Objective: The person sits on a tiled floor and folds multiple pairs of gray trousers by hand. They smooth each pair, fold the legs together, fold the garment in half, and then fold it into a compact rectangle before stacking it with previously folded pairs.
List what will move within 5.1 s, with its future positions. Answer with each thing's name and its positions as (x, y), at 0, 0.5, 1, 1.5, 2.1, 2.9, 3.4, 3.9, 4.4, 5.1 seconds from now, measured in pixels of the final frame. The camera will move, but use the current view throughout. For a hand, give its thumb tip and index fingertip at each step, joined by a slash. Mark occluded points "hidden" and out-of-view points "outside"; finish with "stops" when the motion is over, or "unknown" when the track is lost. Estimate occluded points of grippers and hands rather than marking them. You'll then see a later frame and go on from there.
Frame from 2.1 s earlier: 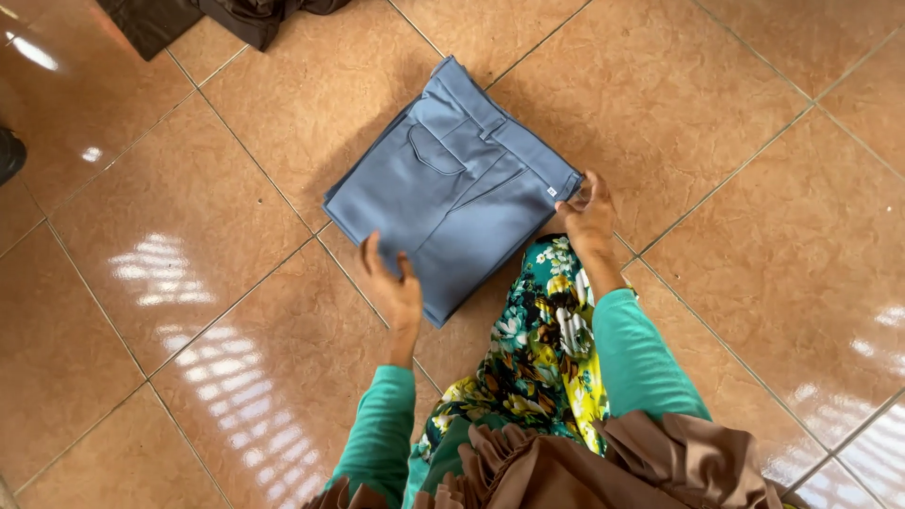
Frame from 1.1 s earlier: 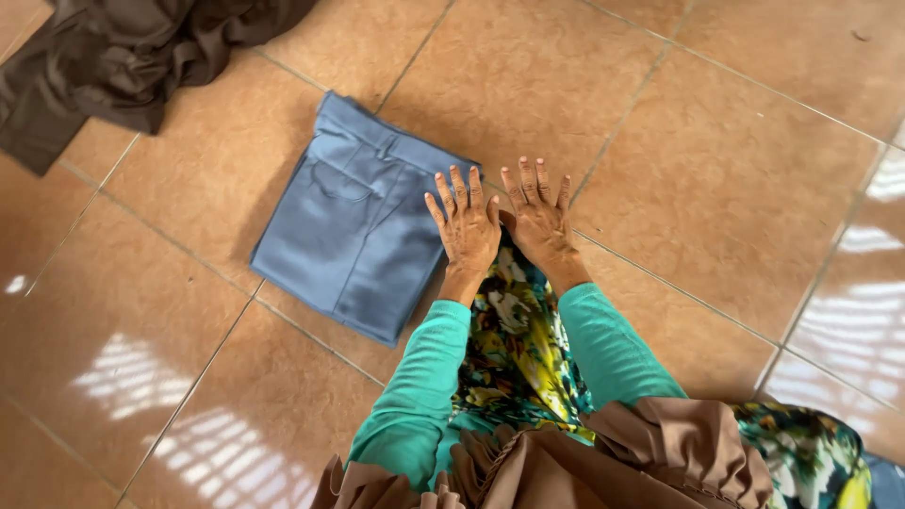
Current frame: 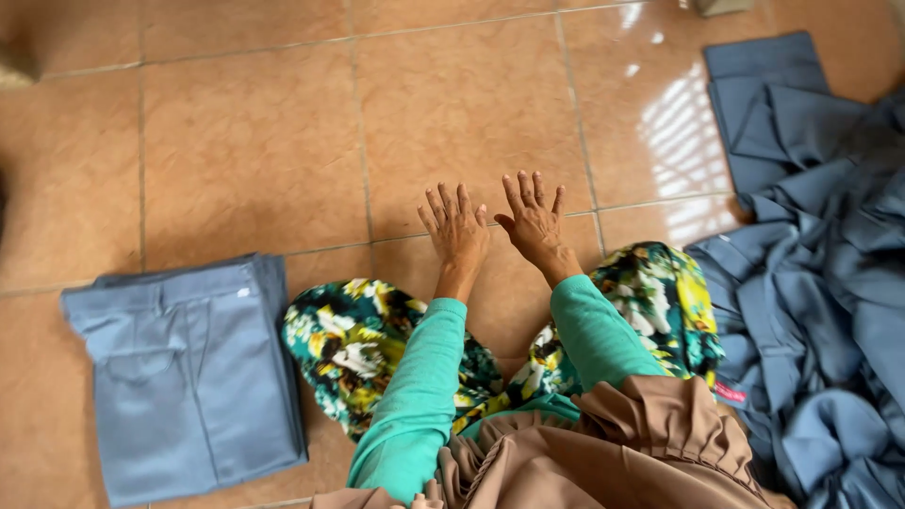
blue-gray trousers: hidden hidden outside outside (856, 336) (882, 269) (898, 250) (800, 179) (743, 213) (727, 218)
left hand: (481, 209)/(459, 187) (705, 251)/(701, 216) (773, 391)/(778, 366) (764, 414)/(768, 395) (722, 285)/(742, 300) (730, 266)/(714, 261) (767, 307)/(751, 302) (629, 154)/(626, 160) (571, 177)/(564, 185) (575, 180)/(536, 181)
right hand: (495, 217)/(506, 178) (700, 255)/(737, 231) (776, 379)/(813, 362) (844, 487)/outside outside outside unknown

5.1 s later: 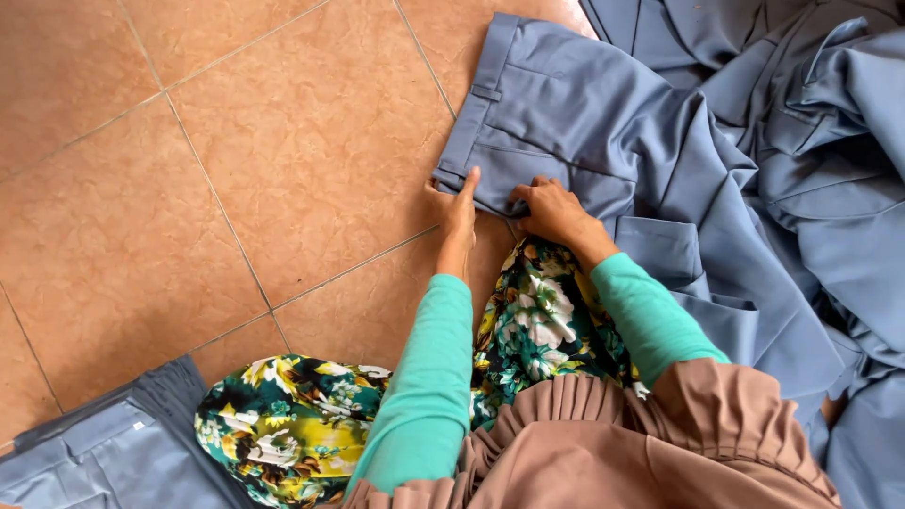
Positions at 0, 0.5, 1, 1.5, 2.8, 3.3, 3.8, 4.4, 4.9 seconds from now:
blue-gray trousers: (636, 163) (488, 151) (377, 187) (353, 210) (298, 226) (174, 228) (261, 238) (285, 243) (367, 208)
left hand: (469, 163)/(433, 172) (314, 214)/(279, 225) (232, 285)/(250, 304) (244, 269)/(279, 255) (281, 260)/(299, 262) (111, 236)/(136, 232) (180, 309)/(209, 308) (268, 294)/(223, 299) (446, 213)/(435, 192)
right hand: (523, 221)/(518, 198) (445, 239)/(416, 214) (384, 246)/(377, 240) (412, 258)/(402, 249) (421, 262)/(386, 229) (443, 111)/(429, 106) (475, 225)/(463, 218) (460, 194)/(486, 174) (539, 109)/(599, 5)

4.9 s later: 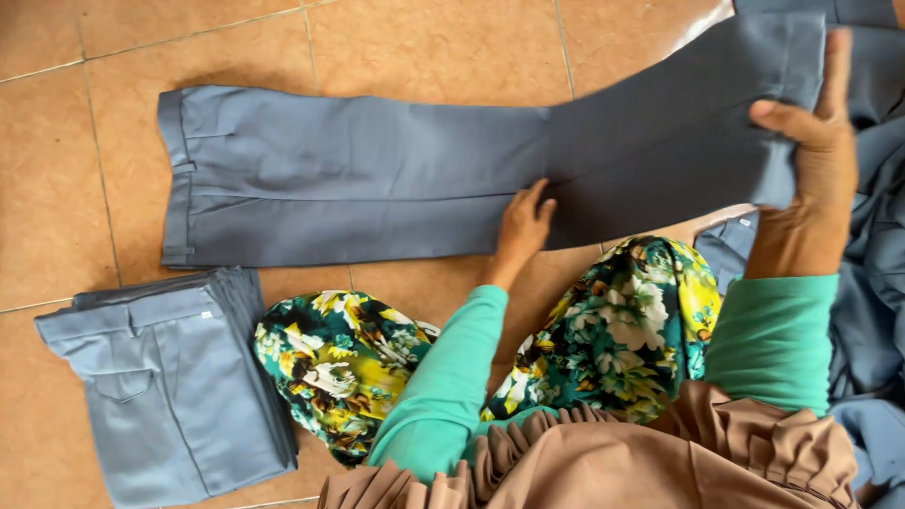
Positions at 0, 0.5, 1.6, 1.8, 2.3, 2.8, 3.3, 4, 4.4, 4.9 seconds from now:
blue-gray trousers: (488, 173) (432, 168) (463, 170) (448, 190) (469, 189) (499, 190) (463, 214) (452, 190) (451, 195) (460, 232)
left hand: (548, 201)/(542, 178) (469, 170)/(496, 164) (484, 252)/(476, 213) (545, 272)/(526, 244) (556, 281)/(555, 275) (442, 227)/(413, 225) (426, 251)/(428, 243) (499, 264)/(508, 301) (466, 260)/(455, 261) (454, 295)/(440, 283)
right hand: (748, 112)/(829, 29) (519, 144)/(566, 40) (612, 160)/(617, 115) (491, 156)/(505, 107) (481, 252)/(486, 211) (510, 288)/(518, 218) (514, 294)/(499, 224) (503, 252)/(504, 243) (500, 246)/(503, 237) (527, 164)/(538, 162)

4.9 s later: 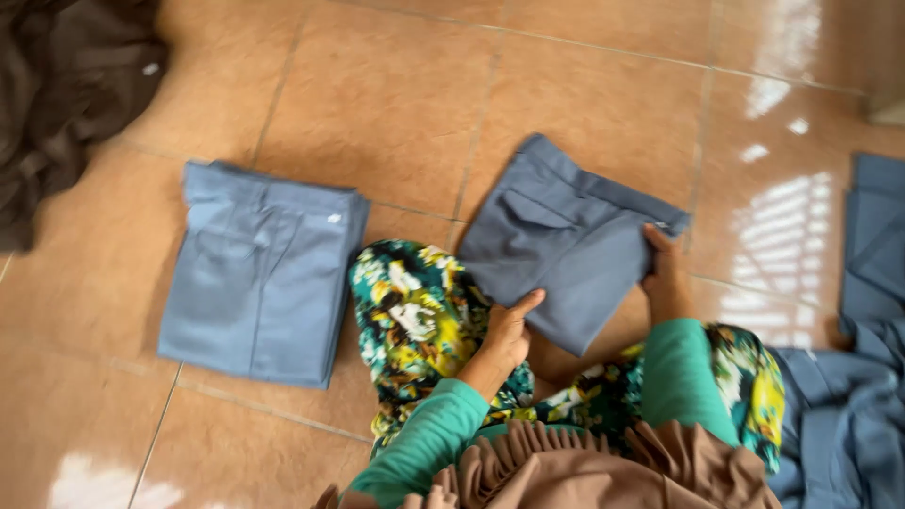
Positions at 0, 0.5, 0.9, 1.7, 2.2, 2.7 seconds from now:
blue-gray trousers: (568, 243) (414, 168) (245, 290) (264, 281) (247, 281) (247, 281)
left hand: (548, 289)/(531, 279) (357, 250)/(346, 230) (249, 365)/(222, 368) (272, 363)/(227, 390) (305, 294)/(267, 279) (336, 254)/(299, 238)
right hand: (642, 215)/(646, 220) (482, 61)/(494, 31) (318, 232)/(331, 214) (351, 244)/(358, 222) (327, 274)/(308, 238) (363, 248)/(346, 212)

